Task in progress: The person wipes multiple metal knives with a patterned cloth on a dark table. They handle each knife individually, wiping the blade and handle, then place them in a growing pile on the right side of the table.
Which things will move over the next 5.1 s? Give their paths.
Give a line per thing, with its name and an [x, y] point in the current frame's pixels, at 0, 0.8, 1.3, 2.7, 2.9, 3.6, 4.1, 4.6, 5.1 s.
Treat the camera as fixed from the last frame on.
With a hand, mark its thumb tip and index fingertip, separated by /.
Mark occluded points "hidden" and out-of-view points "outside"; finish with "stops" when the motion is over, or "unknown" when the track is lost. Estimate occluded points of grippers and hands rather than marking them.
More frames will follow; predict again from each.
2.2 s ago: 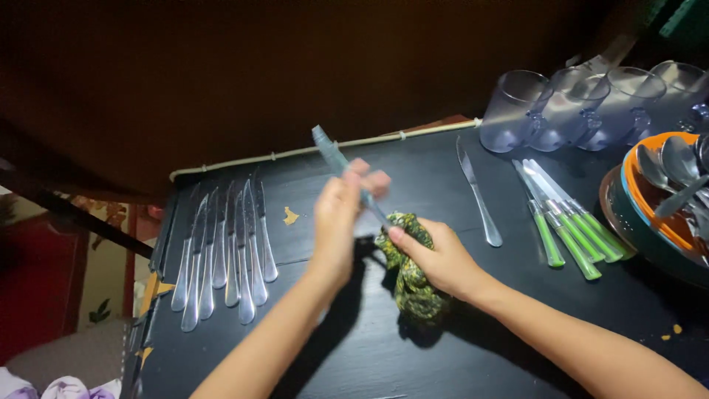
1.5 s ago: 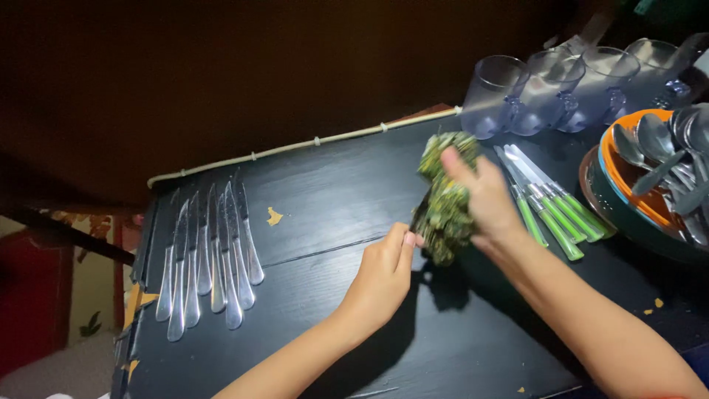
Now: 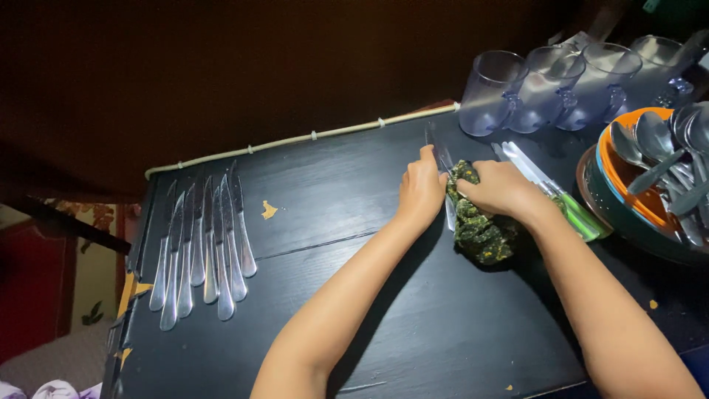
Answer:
green and yellow patterned cloth: [480, 222] [474, 223] [465, 207] [376, 219] [447, 141] [379, 259] [377, 254] [391, 267] [389, 273]
metal table knife: [241, 222] [241, 222] [250, 227] [388, 190] [379, 208] [336, 199] [345, 213] [337, 217] [324, 203]
left hand: [444, 175]/[428, 151] [257, 235]/[235, 229] [263, 240]/[250, 242] [362, 258]/[370, 239] [365, 245]/[373, 224] [348, 192]/[347, 178] [351, 201]/[360, 199] [360, 221]/[351, 199] [328, 194]/[356, 201]
right hand: [453, 180]/[479, 174] [435, 203]/[459, 177] [439, 183]/[456, 157] [384, 212]/[380, 200] [415, 191]/[423, 190] [374, 241]/[365, 217] [376, 236]/[349, 202] [371, 247]/[355, 231] [364, 246]/[353, 230]

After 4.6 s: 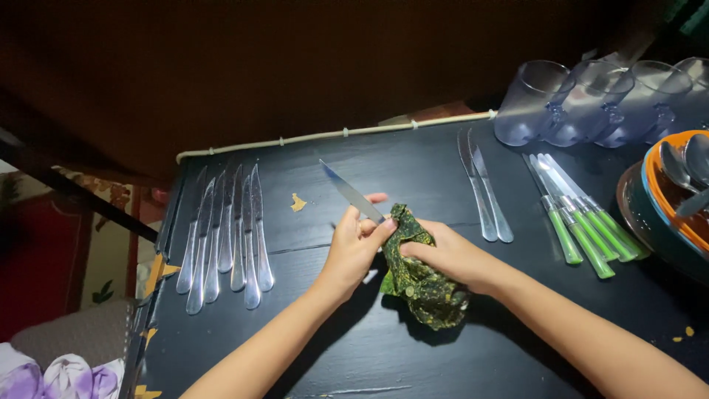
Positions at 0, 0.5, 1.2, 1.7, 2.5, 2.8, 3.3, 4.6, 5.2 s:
green and yellow patterned cloth: [421, 272] [420, 278] [414, 243] [451, 212] [584, 152] [556, 159] [496, 194] [417, 236] [409, 241]
metal table knife: [377, 216] [368, 201] [331, 192] [444, 216] [475, 190] stops
metal table knife: [259, 228] [259, 228] [259, 228] [259, 228] [259, 228] [259, 228] [260, 231] [426, 217] [423, 194]
left hand: [394, 223]/[384, 199] [370, 192]/[396, 202] [349, 195]/[372, 194] [423, 258]/[417, 271] [477, 185]/[455, 165] [469, 193]/[451, 177] [273, 251]/[253, 250] [421, 256]/[416, 277] [395, 228]/[394, 240]
right hand: [402, 250]/[385, 232] [397, 248]/[385, 231] [417, 200]/[412, 224] [463, 168]/[461, 180] [630, 103]/[618, 105] [594, 114]/[598, 98] [504, 158]/[506, 167] [426, 213]/[423, 222] [405, 234]/[404, 223]

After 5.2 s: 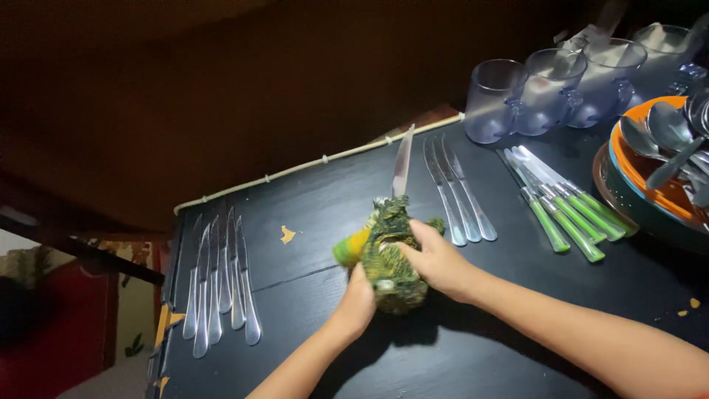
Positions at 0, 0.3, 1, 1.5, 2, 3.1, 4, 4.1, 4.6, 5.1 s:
green and yellow patterned cloth: [388, 253] [412, 248] [402, 264] [402, 256] [429, 205] [557, 114] [466, 205] [463, 206] [442, 220] [424, 217]
metal table knife: [395, 205] [388, 197] [339, 201] [357, 202] [412, 217] [437, 190] hidden hidden hidden hidden
metal table knife: [245, 277] [245, 277] [245, 277] [245, 277] [245, 277] [245, 277] [245, 277] [234, 285] [245, 282] [329, 250]
left hand: [374, 242]/[376, 253] [357, 203]/[355, 189] [308, 179]/[327, 174] [367, 208]/[378, 195] [406, 238]/[417, 239] [445, 172]/[429, 168] [265, 305]/[244, 306] [265, 295]/[258, 305] [262, 301]/[254, 300] [336, 271]/[339, 270]
right hand: [383, 246]/[381, 236] [420, 229]/[411, 223] [409, 249]/[369, 220] [400, 233]/[378, 211] [443, 197]/[431, 178] [601, 115]/[595, 112] [500, 165]/[491, 162] [464, 188]/[456, 182] [430, 198]/[418, 195] [441, 189]/[427, 189]

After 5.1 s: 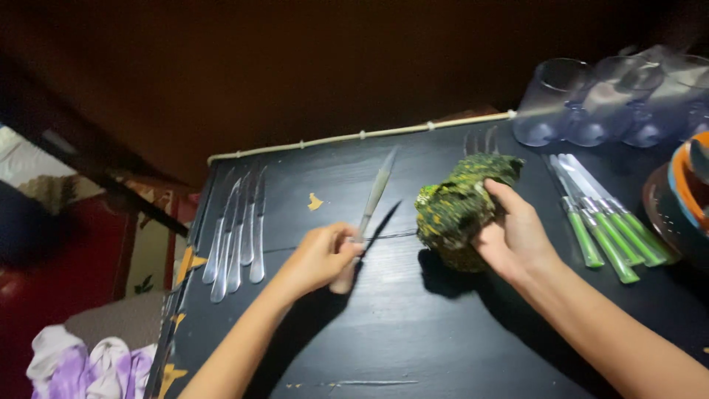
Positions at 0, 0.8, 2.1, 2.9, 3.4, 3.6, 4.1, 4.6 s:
green and yellow patterned cloth: [460, 208] [432, 214] [439, 271] [577, 266] [572, 229] [573, 228] [533, 237] [398, 278]
metal table knife: [366, 222] [432, 194] [431, 186] [406, 175] [479, 188] stops
left hand: [358, 247]/[361, 247] [415, 238]/[422, 248] [409, 190]/[402, 171] [387, 144]/[399, 140] [476, 151]/[470, 156] [471, 150]/[458, 144] [357, 193]/[345, 193] [266, 240]/[248, 238]
right hand: [485, 182]/[468, 181] [407, 196]/[428, 219] [426, 193]/[428, 222] [515, 209]/[530, 233] [533, 176]/[539, 174] [530, 176]/[549, 190] [503, 196]/[502, 192] [398, 303]/[387, 242]

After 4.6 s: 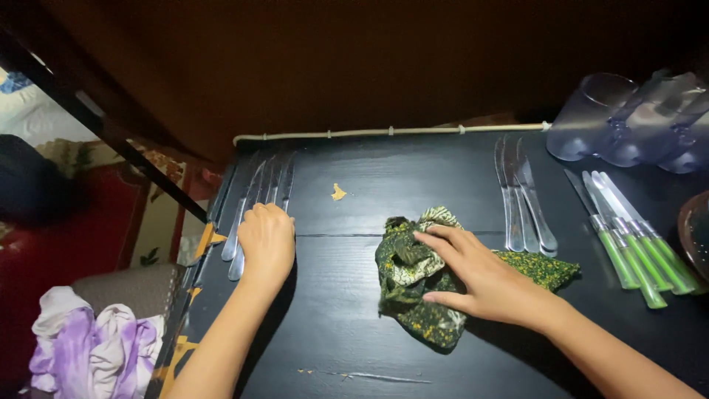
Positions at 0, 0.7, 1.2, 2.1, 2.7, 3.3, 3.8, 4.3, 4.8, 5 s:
green and yellow patterned cloth: [427, 277] [476, 221] [497, 212] [474, 229] [478, 248] [480, 262] [503, 236] [530, 223] outside outside
metal table knife: [284, 207] [395, 198] [472, 227] [453, 204] [442, 225] [420, 209] [398, 183] [495, 237] [513, 216] [507, 195]
left hand: [290, 225]/[273, 222] [397, 230]/[391, 227] [463, 252]/[462, 276] [441, 232]/[447, 253] [439, 182]/[457, 180] [382, 147]/[395, 161] [414, 194]/[437, 196] [480, 276]/[486, 280] [509, 225]/[505, 234] [512, 189]/[507, 210]
right hand: [425, 302]/[418, 240] [484, 217]/[475, 197] [481, 187]/[491, 182] [451, 226]/[431, 222] [434, 229]/[426, 218] [457, 239]/[478, 263] [513, 198]/[497, 219] [518, 202]/[511, 172] outside/[708, 153] outside

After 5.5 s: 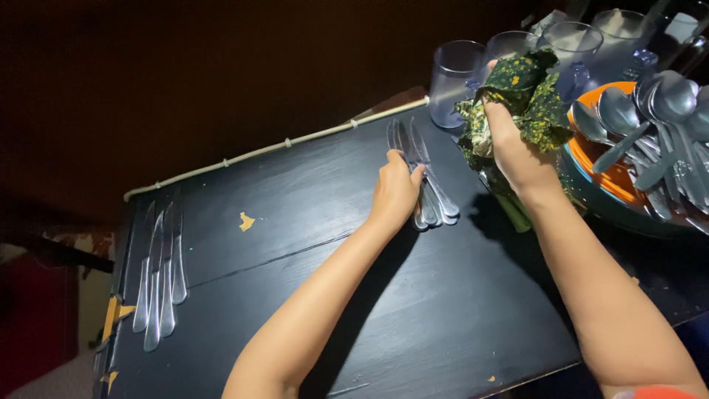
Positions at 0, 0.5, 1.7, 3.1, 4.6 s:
green and yellow patterned cloth: [518, 109] [387, 241] [379, 207] [357, 223] [422, 165]
metal table knife: [177, 245] hidden [339, 212] [361, 206] [327, 208]
left hand: [420, 169]/[401, 159] [211, 249]/[195, 244] [342, 243]/[347, 255] [358, 260]/[348, 278] [329, 245]/[337, 268]
right hand: [475, 96]/[483, 68] [377, 190]/[356, 182] [396, 217]/[378, 189] [359, 202]/[360, 194] [419, 136]/[436, 121]

